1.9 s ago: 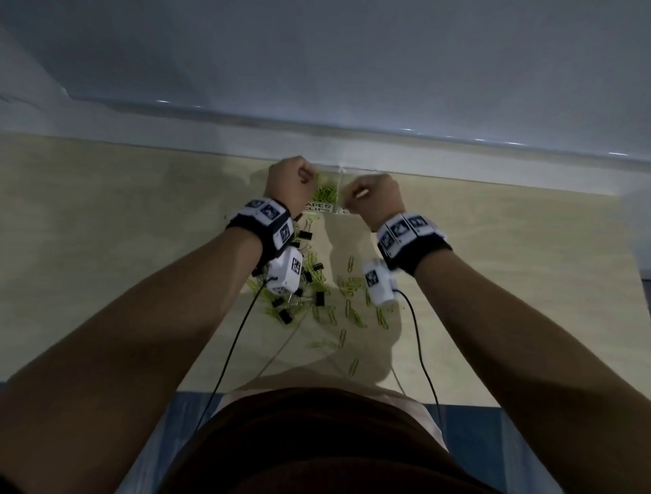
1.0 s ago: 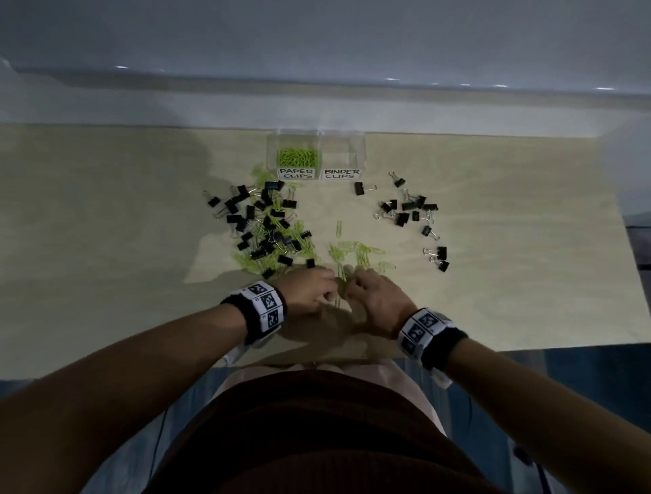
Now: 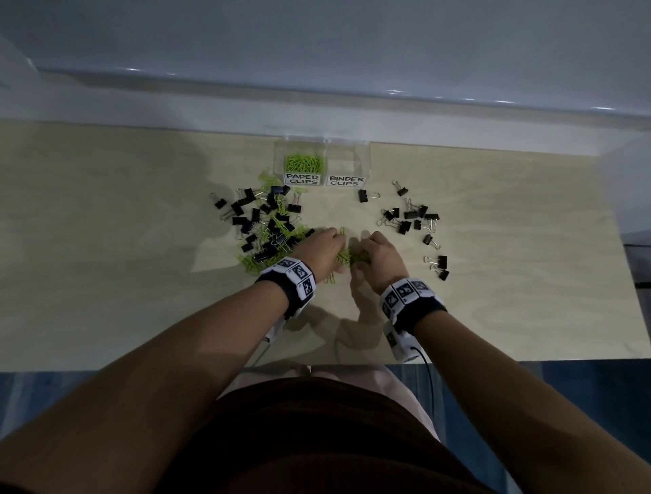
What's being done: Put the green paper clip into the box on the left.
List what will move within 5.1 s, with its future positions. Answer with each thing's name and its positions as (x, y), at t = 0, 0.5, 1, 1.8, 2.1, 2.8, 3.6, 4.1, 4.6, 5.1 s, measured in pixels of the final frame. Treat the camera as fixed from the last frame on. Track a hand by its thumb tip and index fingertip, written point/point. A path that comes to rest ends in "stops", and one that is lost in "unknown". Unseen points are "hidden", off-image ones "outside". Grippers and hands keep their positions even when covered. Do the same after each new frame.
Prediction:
bunch of green paper clips: (356, 257) (360, 213) (316, 154) hidden hidden hidden hidden hidden hidden hidden
left hand: (344, 265)/(340, 247) (339, 244)/(331, 243) (299, 149)/(291, 149) (320, 253)/(328, 238) (331, 271)/(320, 236) (319, 243)/(316, 243) (295, 193)/(299, 190) (286, 245)/(293, 243) (233, 228)/(226, 225) (269, 255)/(262, 246)
right hand: (360, 266)/(358, 253) (360, 222)/(361, 220) (322, 162)/(315, 151) (351, 250)/(338, 233) (333, 268)/(336, 221) (355, 246)/(350, 244) (322, 201)/(312, 199) (331, 218)/(330, 216) (340, 250)/(338, 241) (307, 272)/(307, 257)

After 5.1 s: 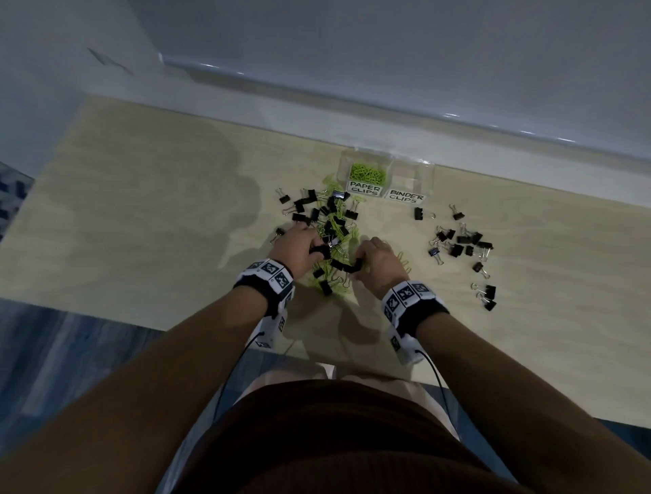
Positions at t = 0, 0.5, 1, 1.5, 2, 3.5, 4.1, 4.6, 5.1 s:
black binder clip: (319, 251) (278, 233) (235, 214) stops
black binder clip: (325, 288) (325, 288) (325, 288) (304, 274) (281, 259) hidden (240, 247) stops
black binder clip: hidden hidden hidden hidden hidden (334, 241) (422, 238) stops
left hand: (323, 254)/(317, 244) (275, 241)/(275, 231) (317, 278)/(329, 265) (334, 285)/(327, 269) (289, 262)/(289, 249) (280, 230)/(272, 224) (301, 239)/(304, 237) (302, 236)/(312, 216) (304, 229)/(304, 213)
right hand: (355, 276)/(357, 262) (405, 259)/(406, 259) (357, 269)/(358, 262) (393, 253)/(397, 254) (367, 266)/(350, 255) (332, 249)/(334, 238) (426, 241)/(426, 243) (349, 234)/(330, 223) (349, 234)/(343, 228)

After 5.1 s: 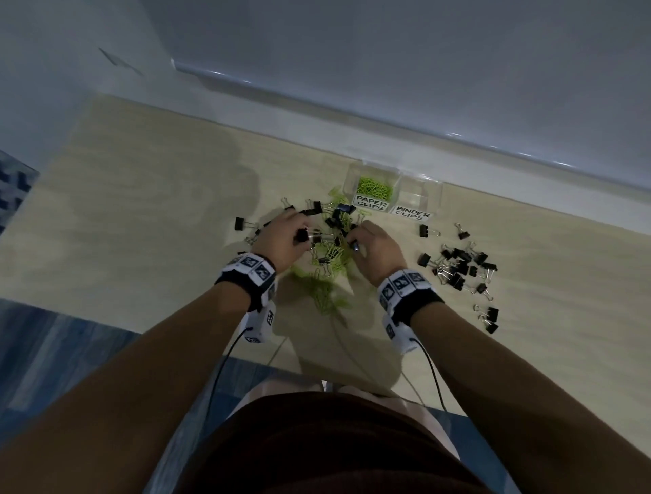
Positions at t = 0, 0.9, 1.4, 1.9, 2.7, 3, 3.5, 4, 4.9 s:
left hand: (308, 242)/(309, 226) (306, 256)/(311, 247) (270, 232)/(268, 224) (288, 227)/(291, 218) (325, 254)/(318, 250) (330, 261)/(325, 260) (302, 252)/(306, 243) (311, 272)/(315, 265) (259, 241)/(256, 232)
right hand: (354, 249)/(348, 242) (362, 249)/(349, 238) (369, 248)/(368, 251) (446, 262)/(451, 257) (346, 242)/(334, 236) (350, 245)/(349, 243) (435, 261)/(441, 252) (333, 256)/(333, 252) (434, 269)/(436, 265)

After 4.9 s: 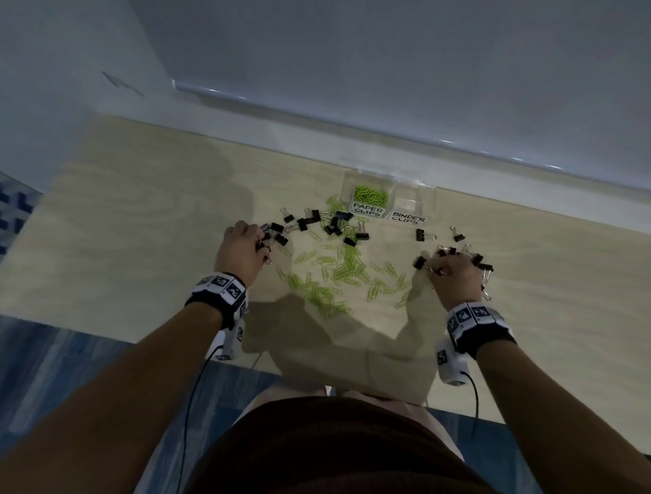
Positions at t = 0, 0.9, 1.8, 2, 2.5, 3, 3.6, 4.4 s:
bunch of green paper clips: (351, 265) (353, 270) (391, 192) (376, 189) hidden hidden hidden hidden
bunch of green paper clips: hidden hidden hidden hidden (363, 281) (350, 270) (398, 236) hidden
left hand: (260, 251)/(257, 242) (323, 301)/(309, 268) (373, 180)/(375, 180) (360, 180)/(364, 176) (325, 311)/(328, 255) (335, 275)/(338, 263) (371, 199)/(369, 200) (328, 267)/(326, 258)
right hand: (432, 272)/(433, 268) (343, 287)/(355, 258) (396, 189)/(393, 189) (380, 178)/(381, 179) (403, 308)/(404, 286) (353, 285)/(349, 267) (396, 244)/(400, 241) (351, 284)/(344, 248)

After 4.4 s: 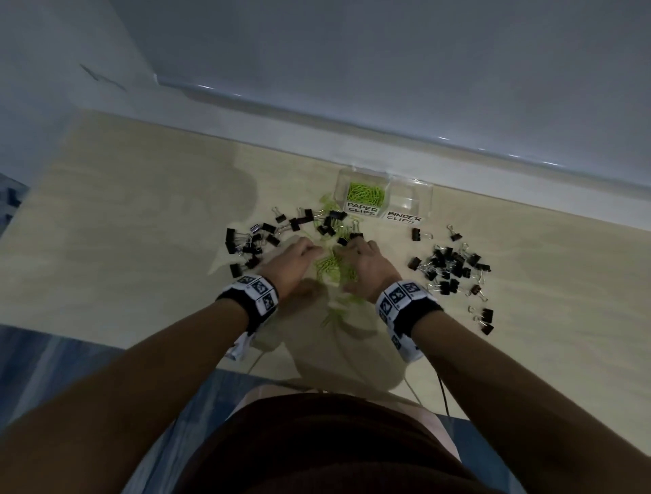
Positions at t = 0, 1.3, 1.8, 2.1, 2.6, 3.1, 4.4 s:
bunch of green paper clips: hidden hidden hidden (355, 268) (385, 247) (383, 192) hidden
left hand: (321, 269)/(319, 259) (357, 192)/(356, 179) (342, 281)/(340, 254) (339, 270)/(340, 264) (351, 226)/(350, 221) (347, 201)/(351, 198) (341, 263)/(340, 269)
right hand: (344, 286)/(338, 249) (379, 185)/(370, 182) (357, 289)/(371, 263) (362, 281)/(358, 276) (385, 251)/(385, 250) (390, 192)/(384, 191) (379, 277)/(372, 272)

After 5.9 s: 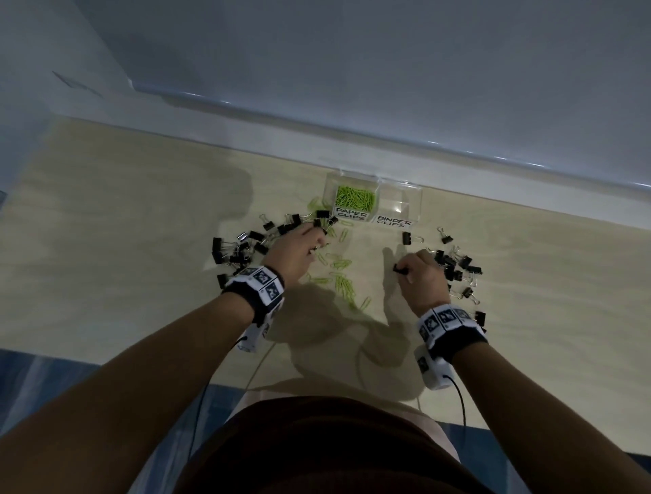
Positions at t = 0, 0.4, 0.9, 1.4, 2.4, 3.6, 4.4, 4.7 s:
left hand: (312, 254)/(321, 244) (257, 244)/(261, 228) (296, 227)/(304, 220) (237, 238)/(238, 226) (280, 275)/(281, 277) (284, 222)/(289, 217) (302, 241)/(303, 238) (271, 225)/(272, 222)
right hand: (403, 273)/(401, 270) (379, 249)/(375, 243) (328, 243)/(324, 232) (390, 260)/(394, 249) (295, 257)/(284, 245) (313, 242)/(309, 228) (340, 242)/(322, 218) (343, 250)/(326, 230)

